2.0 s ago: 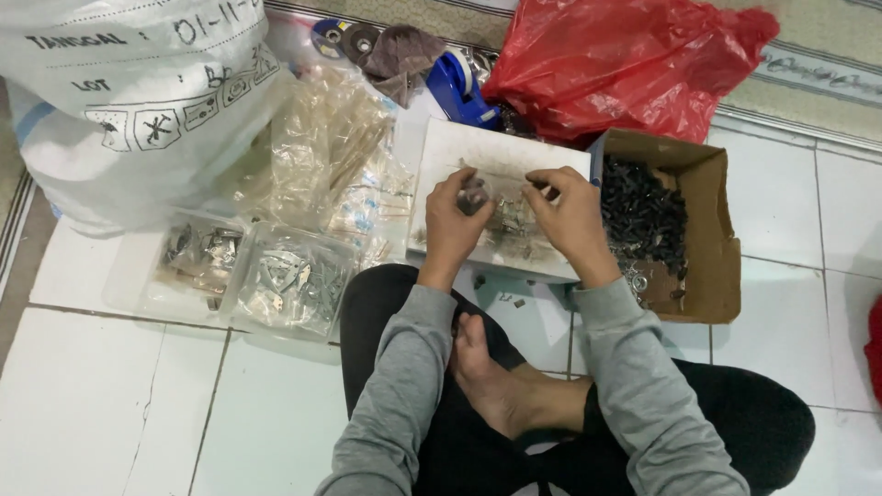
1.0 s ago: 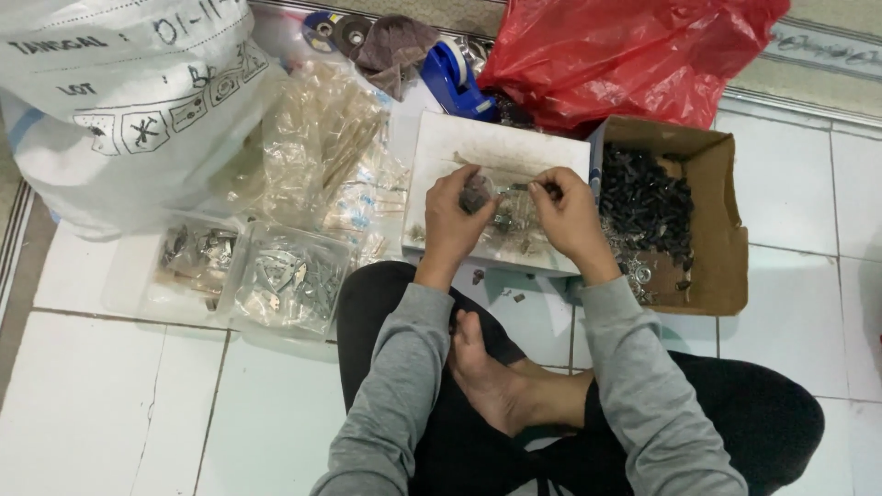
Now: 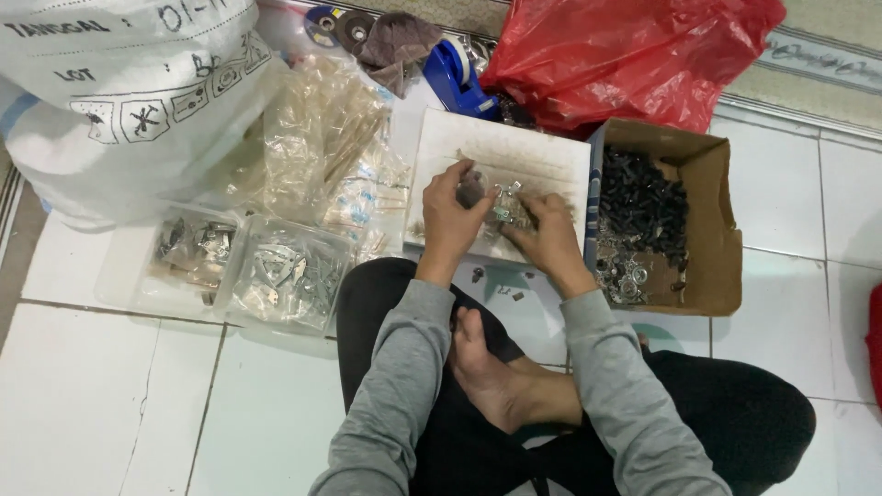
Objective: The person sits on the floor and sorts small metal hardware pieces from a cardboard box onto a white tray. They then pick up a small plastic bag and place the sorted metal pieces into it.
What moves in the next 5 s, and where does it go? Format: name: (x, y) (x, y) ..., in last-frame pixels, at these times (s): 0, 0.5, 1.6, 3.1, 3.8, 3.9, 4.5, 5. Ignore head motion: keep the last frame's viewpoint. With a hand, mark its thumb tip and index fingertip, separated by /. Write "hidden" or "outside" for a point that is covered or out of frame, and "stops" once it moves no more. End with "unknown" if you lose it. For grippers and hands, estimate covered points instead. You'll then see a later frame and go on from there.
small clear plastic bag of metal pieces: (487, 197) (488, 193) (478, 197) (475, 193) (483, 192) (483, 193) (470, 192) (437, 184)
left hand: (499, 192)/(471, 164) (500, 192)/(471, 164) (492, 205)/(476, 171) (486, 201)/(463, 162) (488, 204)/(471, 164) (488, 202)/(468, 164) (482, 196)/(465, 168) (467, 183)/(436, 166)
right hand: (502, 231)/(517, 196) (506, 210)/(511, 210) (490, 177)/(489, 179) (498, 207)/(501, 193) (517, 171)/(519, 165) (507, 167)/(511, 159) (482, 165)/(480, 162) (467, 188)/(453, 151)

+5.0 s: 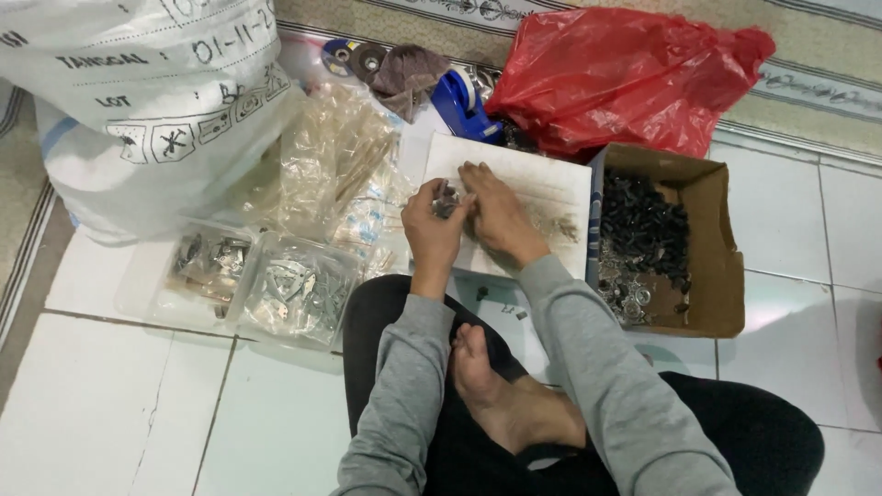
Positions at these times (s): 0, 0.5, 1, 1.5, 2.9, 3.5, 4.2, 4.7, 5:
small clear plastic bag of metal pieces: (446, 201) (486, 212) (492, 213) (494, 213) (494, 211) (485, 209) stops
left hand: (475, 201)/(445, 184) (506, 209)/(477, 189) (510, 211)/(484, 187) (507, 214)/(483, 187) (508, 209)/(478, 184) (506, 204)/(478, 183) (505, 208)/(481, 186) stops
right hand: (475, 206)/(462, 170) (526, 251)/(517, 217) (524, 238)/(514, 222) (527, 217)/(527, 196) (554, 225)/(554, 220) (516, 238)/(518, 229) (518, 232)/(518, 226) (489, 204)/(493, 194) (500, 199)/(501, 191)

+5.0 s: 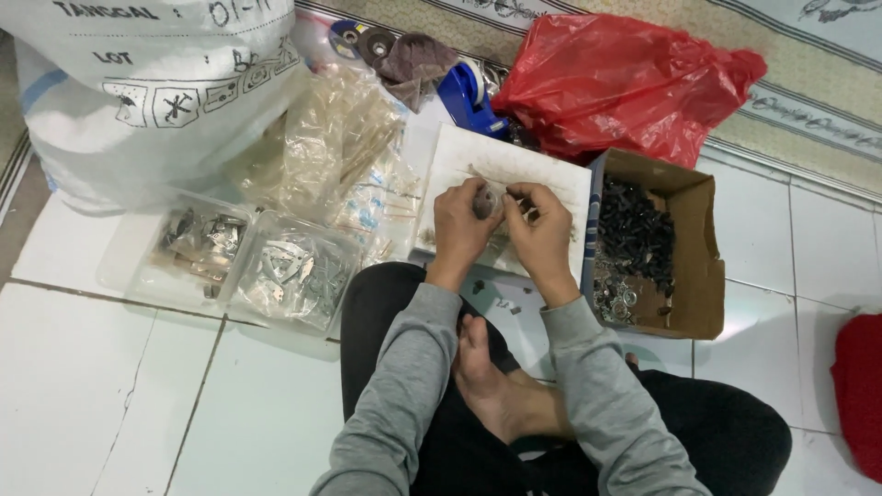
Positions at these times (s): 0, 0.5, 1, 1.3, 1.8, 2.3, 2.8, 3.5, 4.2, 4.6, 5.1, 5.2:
small clear plastic bag of metal pieces: (487, 204) (502, 215) (519, 246) (522, 250) (515, 254) (511, 250) (511, 242) (304, 231) (208, 231) (171, 263) stops
left hand: (504, 212)/(485, 187) (501, 219)/(502, 194) (525, 262)/(524, 254) (516, 264)/(518, 263) (513, 264)/(514, 256) (515, 257)/(514, 254) (501, 249)/(497, 243) (257, 262)/(259, 259) (209, 258)/(181, 231) (400, 319)/(371, 287) (595, 333)/(580, 284) (622, 309)/(613, 266)
right hand: (507, 196)/(508, 188) (522, 208)/(523, 186) (530, 259)/(528, 249) (523, 277)/(527, 261) (541, 269)/(548, 254) (538, 256)/(545, 237) (532, 259)/(546, 234) (318, 221)/(321, 200) (211, 254)/(199, 230) (456, 238)/(473, 203) (588, 272)/(533, 258) (635, 280)/(570, 260)

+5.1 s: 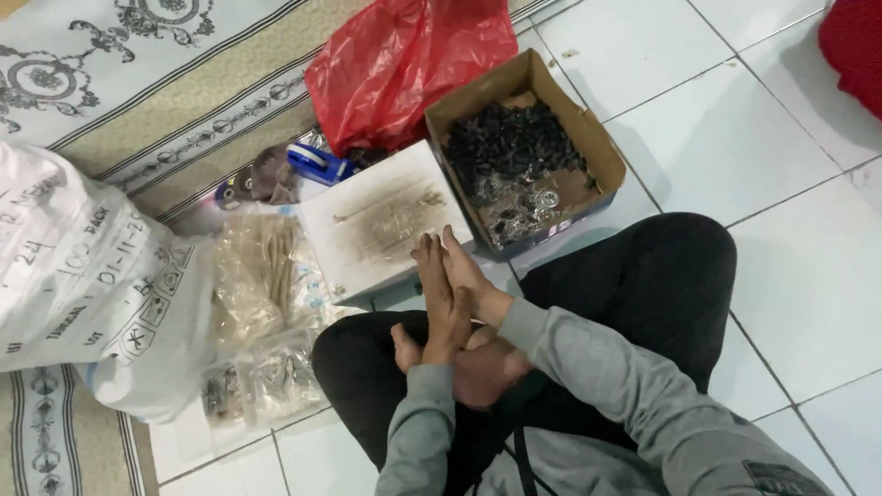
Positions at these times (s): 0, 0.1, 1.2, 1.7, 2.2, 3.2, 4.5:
pile of small black clips: (507, 146) (507, 146) (541, 125) (528, 141) (550, 179) (543, 177) (549, 167)
left hand: (451, 277)/(431, 244) (464, 245)/(454, 213) (526, 102)/(498, 116) (526, 120)/(507, 124) (540, 168)/(534, 154) (517, 143)/(515, 121) (547, 183)/(549, 179)
right hand: (446, 228)/(421, 240) (472, 213)/(428, 228) (547, 97)/(557, 91) (529, 107)/(540, 111) (539, 156)/(548, 161) (527, 133)/(524, 119) (551, 184)/(556, 179)

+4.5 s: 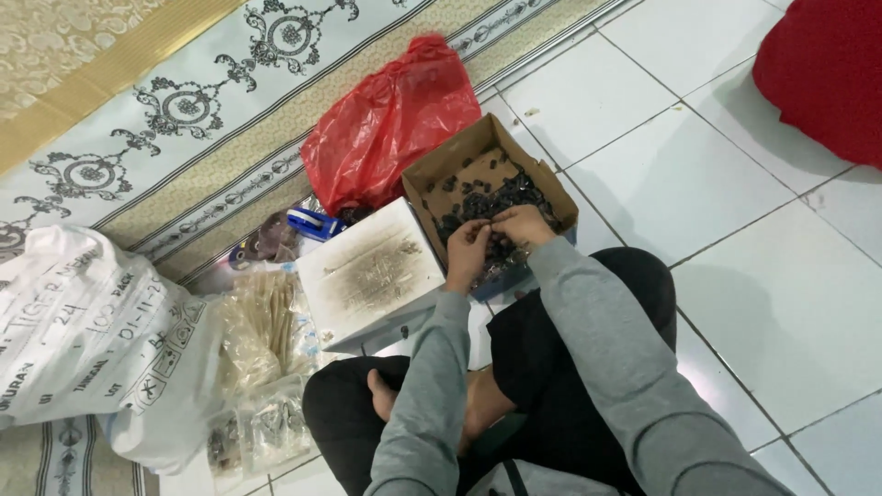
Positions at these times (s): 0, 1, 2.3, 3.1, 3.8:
small dark metal clip: hidden (492, 229) (384, 245) (390, 248) (388, 207)
left hand: (485, 225)/(488, 221) (482, 234)/(489, 234) (386, 251)/(387, 245) (395, 254)/(396, 249) (394, 235)/(381, 216)
right hand: (490, 226)/(498, 220) (504, 228)/(500, 227) (385, 244)/(382, 240) (387, 244)/(382, 242) (388, 207)/(389, 204)

